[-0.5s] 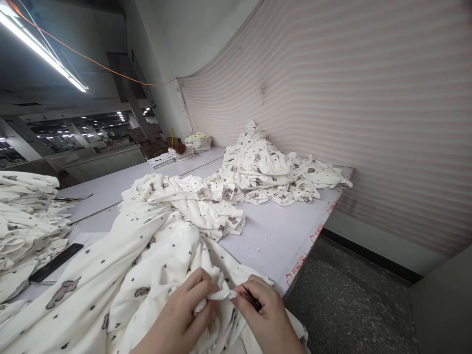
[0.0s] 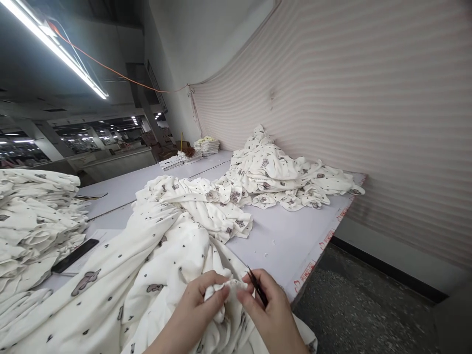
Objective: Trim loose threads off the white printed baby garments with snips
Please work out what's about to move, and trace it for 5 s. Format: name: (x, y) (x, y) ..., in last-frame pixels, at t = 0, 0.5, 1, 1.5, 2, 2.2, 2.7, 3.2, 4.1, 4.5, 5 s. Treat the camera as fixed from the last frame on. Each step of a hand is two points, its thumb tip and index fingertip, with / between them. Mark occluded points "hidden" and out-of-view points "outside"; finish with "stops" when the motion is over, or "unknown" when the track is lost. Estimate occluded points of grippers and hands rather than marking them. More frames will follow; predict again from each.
black thread snips: (257, 287) (246, 299) (261, 314) (280, 293) (269, 276) (269, 290) (262, 301) (255, 322) (251, 317) (254, 336) (250, 333)
white bear-print garment: (218, 300) (216, 293) (223, 307) (178, 287) hidden hidden hidden hidden hidden hidden hidden
white bear-print garment: hidden hidden hidden (237, 290) (231, 277) (224, 289) (214, 310) (210, 307) (208, 311) (209, 317) (206, 318)
left hand: (229, 283)/(231, 292) (232, 290)/(239, 291) (218, 308)/(228, 313) (177, 243)/(173, 242) (229, 269)/(238, 271) (211, 282)/(214, 283) (205, 288)/(212, 296) (206, 314)/(217, 314) (219, 325)/(224, 307) (205, 326)/(215, 324) (208, 327)/(218, 324)
right hand: (242, 288)/(243, 285) (237, 292)/(232, 299) (249, 311)/(242, 303) (271, 296)/(268, 284) (256, 281)/(260, 264) (266, 294)/(258, 285) (247, 293)/(247, 303) (241, 334)/(238, 325) (241, 312)/(236, 315) (243, 335)/(236, 328) (234, 337)/(230, 328)

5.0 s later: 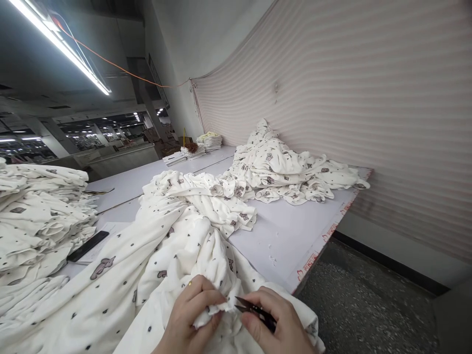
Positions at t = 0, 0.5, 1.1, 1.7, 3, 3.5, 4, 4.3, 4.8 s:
black thread snips: (257, 312) (243, 292) (246, 290) (238, 284) (218, 311) (250, 293) outside outside (273, 339)
white bear-print garment: (215, 300) (209, 294) (211, 298) (174, 298) hidden hidden hidden hidden hidden
white bear-print garment: hidden hidden hidden hidden hidden hidden (199, 343) (218, 340) (213, 335)
left hand: (218, 305)/(227, 303) (226, 280)/(226, 288) (228, 278)/(227, 287) (179, 251)/(177, 254) (199, 310)/(201, 314) (167, 294)/(170, 293) unknown
right hand: (242, 315)/(238, 307) (236, 288)/(228, 285) (233, 289)/(227, 281) (232, 281)/(231, 296) (211, 312)/(207, 298) (234, 294)/(231, 301) (282, 349)/(277, 336) outside/(280, 346) (260, 330)/(253, 326)

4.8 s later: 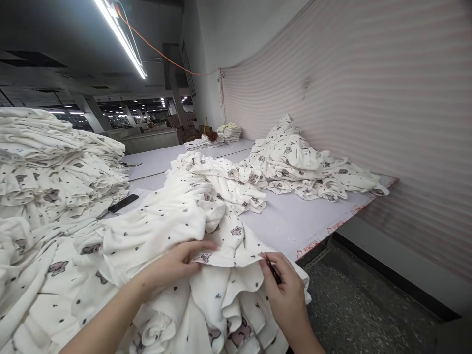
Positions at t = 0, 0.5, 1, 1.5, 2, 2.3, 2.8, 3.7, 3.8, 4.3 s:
black thread snips: (272, 269) (268, 276) (267, 274) (257, 278) (269, 274) (263, 276) (268, 291) (306, 279) (301, 275) (298, 306)
white bear-print garment: (225, 265) (214, 255) (214, 254) (214, 255) (215, 255) (216, 256) (199, 256) hidden hidden hidden
white bear-print garment: hidden hidden hidden hidden hidden hidden (253, 265) (267, 270) (262, 268) (252, 280)
left hand: (201, 262)/(219, 245) (226, 267)/(232, 270) (229, 268)/(235, 271) (241, 263)/(238, 264) (244, 261)/(243, 263) (249, 270)/(248, 270) (203, 226)/(200, 225) (269, 275)/(271, 251) (278, 282)/(282, 259) (260, 287)/(263, 278)
right hand: (263, 262)/(258, 261) (258, 277)/(253, 267) (254, 276)/(248, 269) (249, 274)/(243, 269) (254, 268)/(250, 259) (247, 271)/(243, 273) (258, 281)/(257, 287) (294, 270)/(290, 273) (288, 266)/(284, 271) (285, 299)/(280, 294)

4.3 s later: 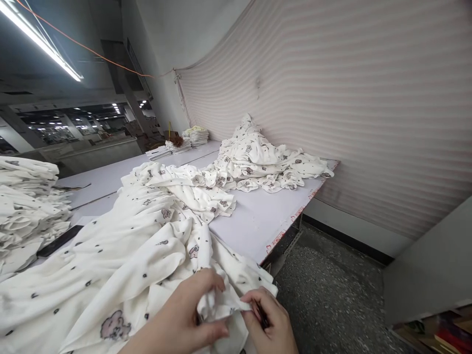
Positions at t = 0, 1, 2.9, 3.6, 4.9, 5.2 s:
black thread snips: (260, 314) (249, 317) (272, 293) (277, 318) (265, 292) (264, 308)
white bear-print garment: (214, 300) (206, 303) (186, 291) hidden hidden hidden
white bear-print garment: hidden hidden (237, 291) (231, 289) (226, 289) (224, 296)
left hand: (218, 309)/(220, 297) (215, 301)/(219, 306) (195, 245)/(203, 257) (236, 286)/(233, 289) (236, 287)/(239, 293) (239, 297)/(237, 291)
right hand: (247, 310)/(242, 307) (234, 316)/(231, 314) (258, 291)/(258, 282) (266, 310)/(262, 299) (255, 291)/(254, 299) (252, 300)/(255, 303)

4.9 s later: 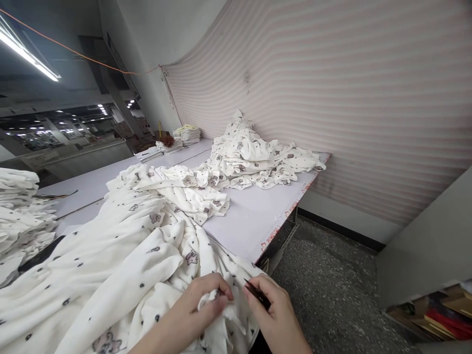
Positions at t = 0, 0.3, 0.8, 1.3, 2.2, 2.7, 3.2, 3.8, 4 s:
black thread snips: (258, 294) (257, 311) (242, 283) (241, 276) (222, 264) (211, 230) (218, 246) (237, 243) (230, 243)
white bear-print garment: (218, 295) (215, 302) (209, 288) (209, 289) hidden hidden (91, 251) hidden hidden
white bear-print garment: hidden hidden hidden hidden hidden (148, 215) (148, 215) (185, 208) (171, 215)
left hand: (227, 292)/(230, 299) (230, 304)/(228, 296) (221, 285)/(220, 281) (224, 279)/(223, 284) unknown
right hand: (247, 295)/(246, 303) (245, 304)/(248, 306) (239, 284)/(233, 282) (233, 273)/(230, 275) (216, 261)/(216, 258) (206, 228)/(206, 230) (210, 243)/(210, 246) (233, 245)/(232, 233) (227, 249)/(223, 234)

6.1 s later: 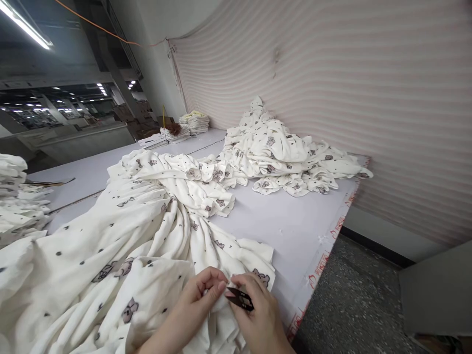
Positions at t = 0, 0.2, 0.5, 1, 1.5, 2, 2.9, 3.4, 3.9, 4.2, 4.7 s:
black thread snips: (240, 299) (248, 291) (254, 282) (250, 291) (283, 290) (281, 298) (263, 299) (259, 280) (253, 283) (255, 286) (254, 281)
white bear-print garment: (177, 295) (179, 294) (181, 293) (184, 288) (191, 279) (162, 281) stops
white bear-print garment: (243, 261) (243, 261) (243, 261) (243, 261) (245, 269) (235, 276) (232, 276) (230, 279) stops
left hand: (227, 281)/(226, 287) (233, 288)/(232, 281) (229, 277)/(232, 276) (231, 281)/(236, 281) (203, 239)/(202, 239) (249, 285)/(253, 284) (229, 286)/(227, 299) (238, 272)/(237, 275) (241, 278)/(240, 278) (237, 269)/(235, 273) (242, 277)/(242, 283)
right hand: (236, 294)/(231, 287) (237, 282)/(231, 289) (241, 279)/(238, 288) (240, 287)/(234, 283) (269, 281)/(269, 278) (268, 289)/(269, 277) (255, 298)/(246, 287) (252, 280)/(248, 275) (244, 275)/(239, 278) (244, 282)/(241, 272) (241, 275)/(239, 298)

